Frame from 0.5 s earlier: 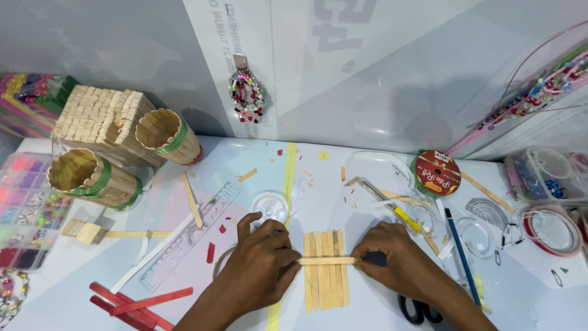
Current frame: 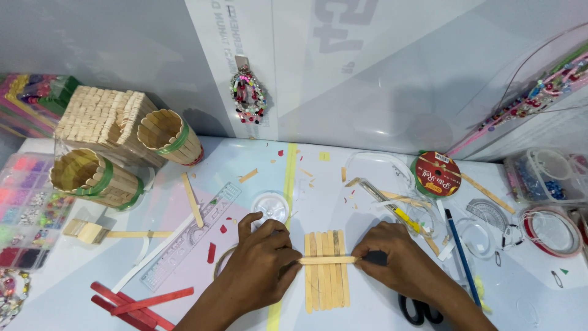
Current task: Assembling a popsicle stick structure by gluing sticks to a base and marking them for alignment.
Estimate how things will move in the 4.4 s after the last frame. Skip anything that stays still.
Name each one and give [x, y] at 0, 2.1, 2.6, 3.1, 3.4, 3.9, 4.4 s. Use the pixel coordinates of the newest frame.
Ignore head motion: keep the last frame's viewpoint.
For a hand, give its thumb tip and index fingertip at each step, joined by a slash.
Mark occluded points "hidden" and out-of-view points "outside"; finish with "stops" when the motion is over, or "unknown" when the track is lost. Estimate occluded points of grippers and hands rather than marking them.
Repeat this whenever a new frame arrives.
plain wooden popsicle stick: [328, 260] [294, 310] [284, 266] [286, 254] [288, 253] [273, 256] [245, 257]
left hand: [299, 262]/[292, 266] [285, 313]/[283, 306] [306, 268]/[310, 261] [303, 254]/[306, 252] [279, 238]/[303, 245] [277, 246]/[281, 264] [252, 258]/[257, 271]

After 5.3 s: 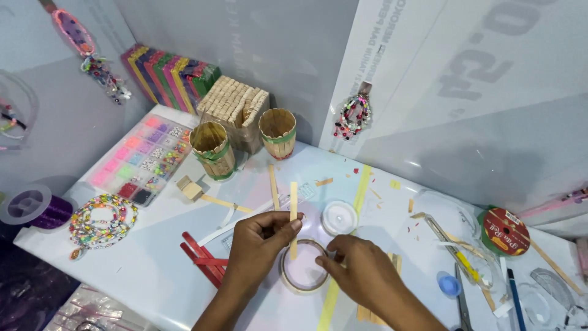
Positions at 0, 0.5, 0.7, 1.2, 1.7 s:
plain wooden popsicle stick: [294, 221] [280, 226] [292, 250] [279, 244] [324, 278]
thin roll of white tape: [305, 266] [311, 280] [321, 284] [302, 284] [365, 286]
left hand: [300, 224]/[303, 217] [285, 224]/[286, 238] [295, 246]/[300, 258] [272, 251]/[274, 271] [318, 286]/[322, 304]
right hand: [321, 260]/[331, 257] [325, 264]/[333, 259] [335, 272]/[346, 272] [312, 294]/[308, 285] [329, 311]/[337, 310]

